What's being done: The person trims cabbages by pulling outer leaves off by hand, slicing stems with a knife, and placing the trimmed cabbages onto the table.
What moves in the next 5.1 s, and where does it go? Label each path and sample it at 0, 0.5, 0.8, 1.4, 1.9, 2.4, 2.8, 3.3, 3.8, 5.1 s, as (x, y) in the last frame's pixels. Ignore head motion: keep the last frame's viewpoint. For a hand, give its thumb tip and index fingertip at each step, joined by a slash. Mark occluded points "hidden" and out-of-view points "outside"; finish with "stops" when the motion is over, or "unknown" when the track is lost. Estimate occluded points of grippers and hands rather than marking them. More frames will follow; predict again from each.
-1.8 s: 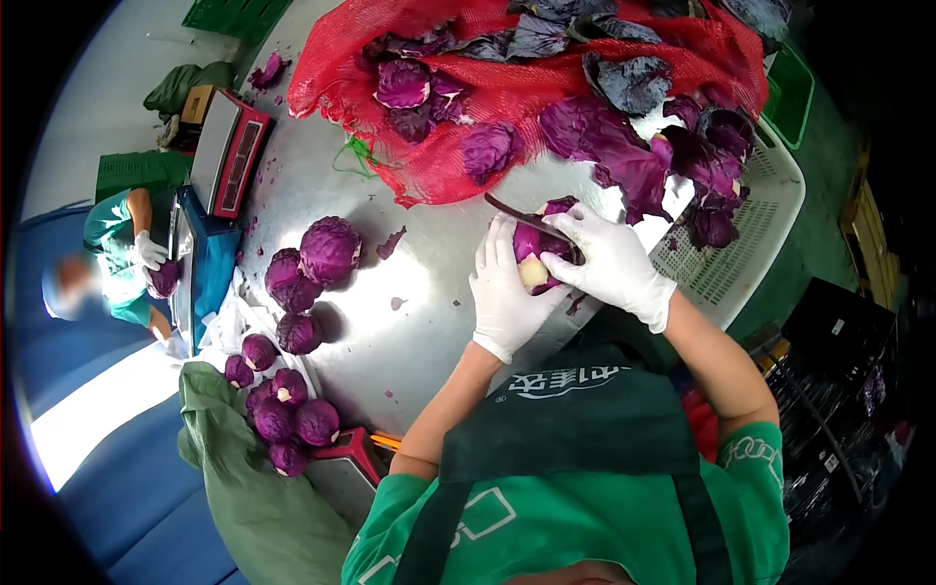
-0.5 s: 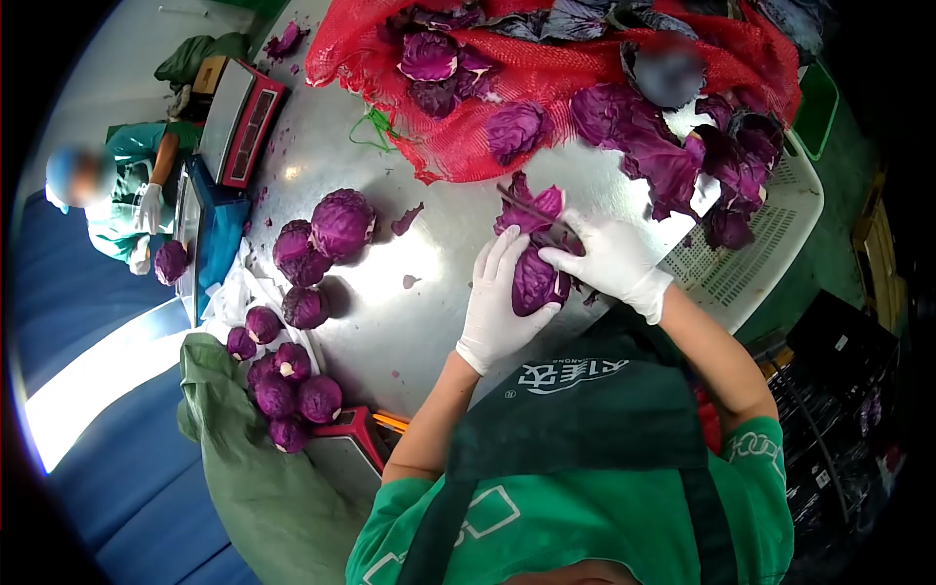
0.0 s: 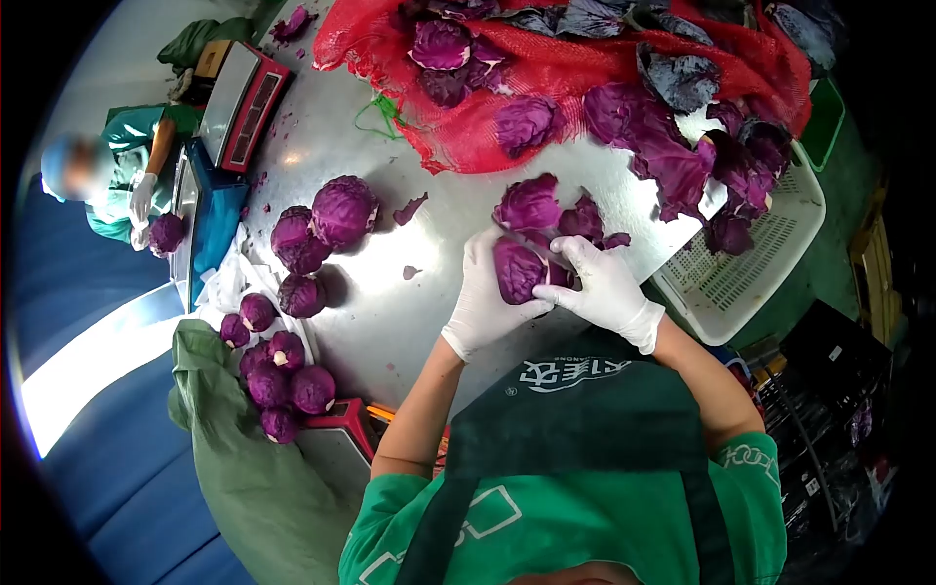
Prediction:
purple cabbage: (524, 271) (523, 278) (516, 280) (516, 271) (512, 269) (552, 268) (559, 268) (560, 281) (556, 277) (539, 281)
curved knife: (547, 254) (521, 244) (534, 242) (561, 237) (562, 253) (557, 270) (552, 249) (605, 178) (551, 263) hidden
pile of purple cabbage leaves: (684, 149) (684, 149) (658, 142) (675, 157) stops
left hand: (545, 303)/(513, 231) (540, 311)/(501, 231) (531, 313)/(484, 247) (469, 265)/(535, 260) (498, 273)/(485, 251) (576, 297)/(520, 233) (577, 287)/(524, 232) (575, 312)/(529, 247) (569, 308)/(526, 232) (552, 321)/(502, 247)
right hand: (541, 287)/(556, 250) (541, 270)/(543, 242) (618, 150)/(621, 140) (551, 286)/(546, 238) (544, 269)/(541, 230) (584, 293)/(581, 245) (581, 267)/(582, 226) (612, 195)/(602, 189) (579, 284)/(578, 228) (616, 205)/(620, 190)

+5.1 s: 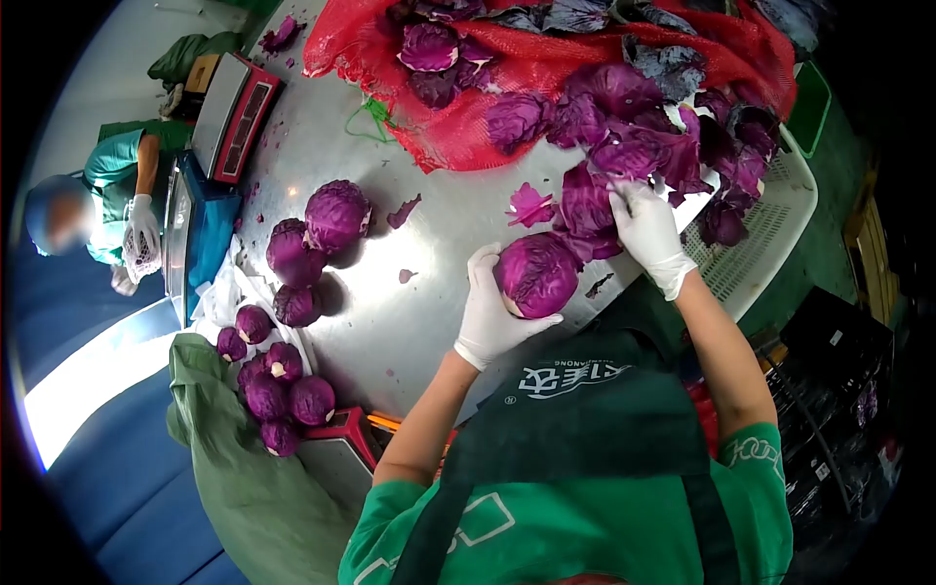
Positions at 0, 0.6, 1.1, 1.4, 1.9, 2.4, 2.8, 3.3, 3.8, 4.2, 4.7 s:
purple cabbage: (537, 275) (564, 242) (566, 240) (572, 236) (572, 219) (532, 251) (535, 243) (535, 254) (511, 274) (514, 263) (511, 246)
curved knife: hidden (589, 181) (571, 217) (569, 205) (594, 183) (568, 183) (570, 166) (571, 148) (580, 109) (506, 246) (507, 242)
left hand: (552, 315)/(497, 243) (576, 281)/(525, 211) (588, 271)/(532, 202) (585, 259)/(534, 197) (590, 243)/(536, 184) (548, 251)/(490, 224) (557, 261)/(506, 209) (538, 288)/(512, 220) (537, 300)/(472, 250) (539, 293)/(479, 227) (532, 282)/(486, 210)
right hand: (610, 196)/(613, 181) (596, 214)/(596, 187) (592, 243)/(596, 198) (600, 224)/(592, 188) (603, 188)/(594, 174) (585, 208)/(584, 199) (588, 201)/(611, 128) (571, 163)/(585, 163) (575, 146)/(592, 123) (524, 296)/(508, 237) (505, 188)/(521, 185)

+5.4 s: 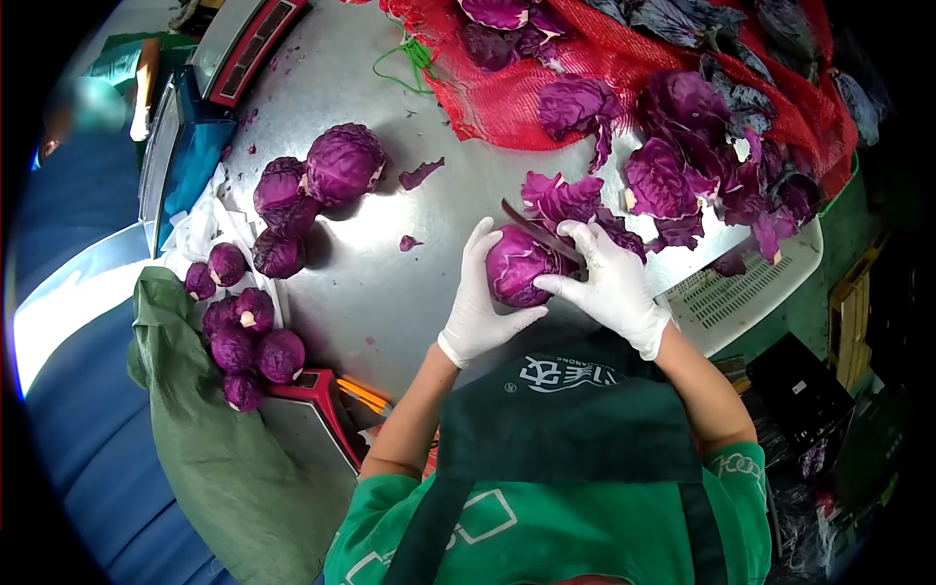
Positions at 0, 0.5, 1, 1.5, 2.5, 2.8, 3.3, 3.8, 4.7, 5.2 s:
purple cabbage: (525, 266) (512, 256) (518, 263) (513, 245) (478, 246) (455, 239) (462, 245) (425, 267) (262, 172) (258, 183)
curved knife: (544, 235) (593, 239) (596, 231) (600, 221) (531, 254) (533, 224) (511, 177) (437, 224) hidden hidden
pile of purple cabbage leaves: (705, 164) (705, 164) (705, 164) (705, 164) (705, 164) (705, 164) (705, 164) (705, 164) (692, 159) (756, 221)
left hand: (538, 310)/(498, 231) (536, 281)/(491, 218) (548, 317)/(495, 224) (501, 267)/(477, 207) (430, 249)/(455, 222) (391, 247)/(436, 220) (387, 245)/(445, 222) (398, 304)/(389, 223) (255, 125)/(220, 135) (596, 50)/(603, 23)
right hand: (538, 284)/(561, 229) (558, 251)/(571, 224) (617, 209)/(624, 204) (573, 274)/(572, 213) (494, 288)/(506, 257) (490, 311)/(491, 274) (478, 221)/(483, 224) (397, 266)/(400, 226) (621, 186)/(657, 134) (791, 262)/(806, 252)

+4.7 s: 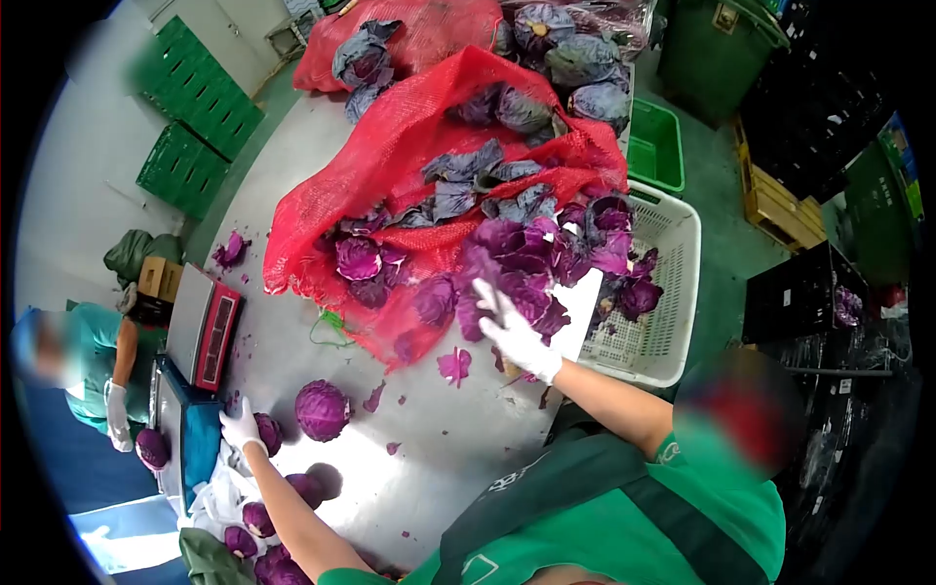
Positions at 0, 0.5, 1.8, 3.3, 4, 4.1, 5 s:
curved knife: hidden hidden (506, 63) (544, 144) hidden hidden (531, 333)
dusky purple cabbage: (522, 110) (522, 110) (497, 136) (463, 212) (512, 332) (510, 335) (497, 359)
red mesh sack: (431, 183) (431, 183) (425, 135) (459, 235) stops
pile of purple cabbage leaves: (534, 266) (627, 251) (632, 285) stops
left hand: (244, 398)/(219, 410) (419, 258)/(414, 237) (477, 121)/(478, 124) (424, 201)/(453, 180) (536, 341)/(496, 313) (535, 346)/(501, 311) (516, 350)/(480, 335)
right hand: (481, 325)/(480, 279) (654, 251)/(660, 231) (507, 81)/(496, 87) (521, 194)/(528, 148) (537, 297)/(534, 285) (539, 287)/(535, 276) (550, 355)/(556, 348)

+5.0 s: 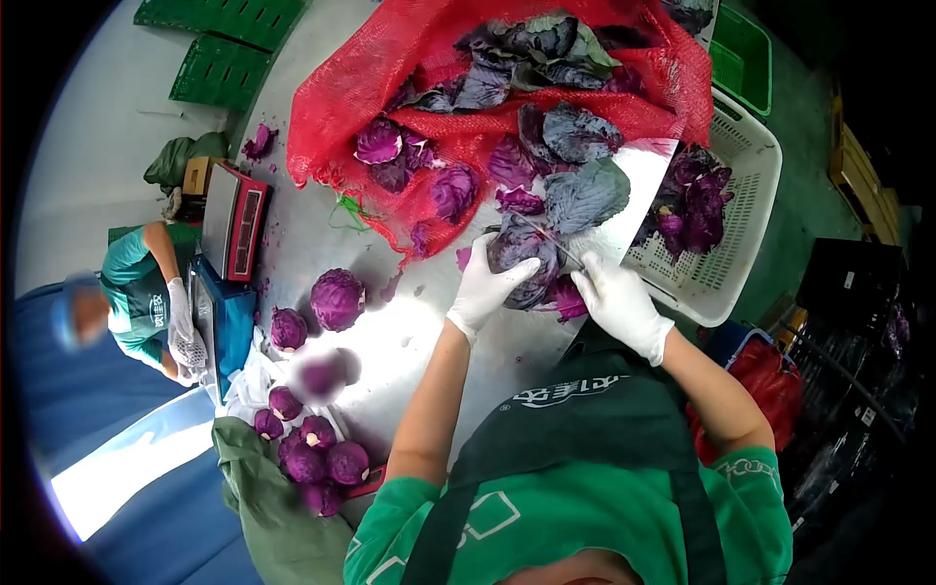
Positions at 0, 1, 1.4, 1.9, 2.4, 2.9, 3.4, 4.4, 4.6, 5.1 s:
curved knife: (559, 244) (559, 239) (548, 259) (590, 160) (630, 47) (636, 97) (542, 41) outside outside hidden
dusky purple cabbage: (524, 262) (513, 297) (485, 302) (442, 233) (433, 238) (424, 242) stops
green-leafed cabbage: hidden hidden hidden hidden (550, 22) (486, 16) (501, 261) (493, 250) (499, 256) (509, 261)
red mesh sack: (490, 124) (490, 124) (490, 124) (490, 124) (490, 124) (490, 124) (435, 32) (357, 70) (351, 45) hidden
left hand: (536, 262)/(503, 235) (516, 327)/(488, 260) (501, 328)/(453, 276) (453, 226)/(408, 189) (553, 35)/outside (431, 7)/outside (501, 288)/(465, 221) (506, 281)/(468, 217) (506, 279)/(469, 218) (505, 271)/(475, 215)
right hand: (575, 275)/(585, 268) (559, 255)/(567, 258) (542, 285)/(542, 281) (705, 203)/(706, 211) (606, 73)/(613, 70) (617, 135)/(628, 113) (595, 50)/(586, 38) outside outside unknown

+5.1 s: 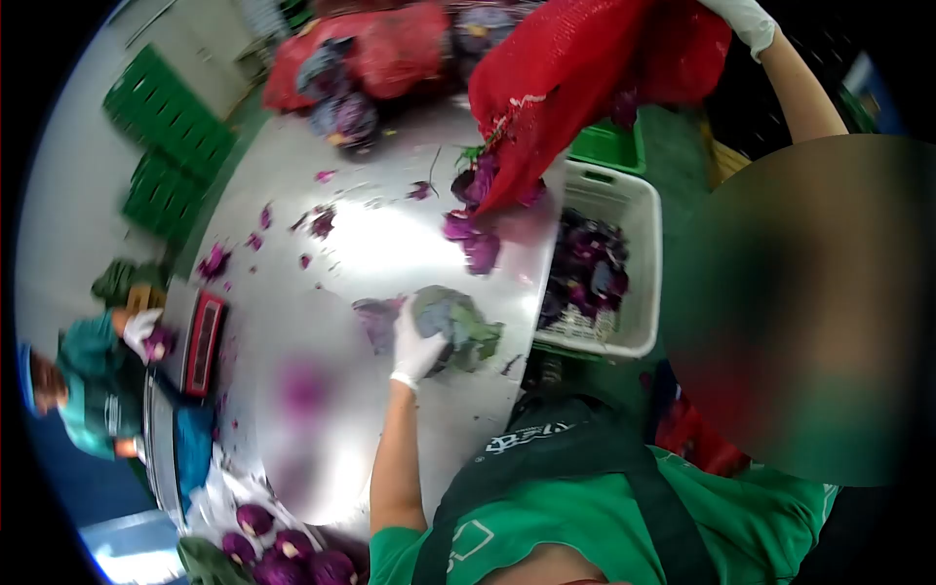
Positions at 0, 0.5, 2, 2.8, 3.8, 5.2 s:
curved knife: hidden hidden (460, 268) (553, 194) hidden (524, 262)
green-leafed cabbage: (446, 325) (439, 321) (461, 308) (473, 280) hidden (492, 256)
red mesh sack: (578, 73) (850, 314) hidden hidden hidden hidden
left hand: (444, 332)/(413, 294) (422, 329)/(416, 291) (455, 313)/(427, 285) (468, 287)/(441, 263) (484, 262)/(455, 243) (517, 261)/(474, 228)

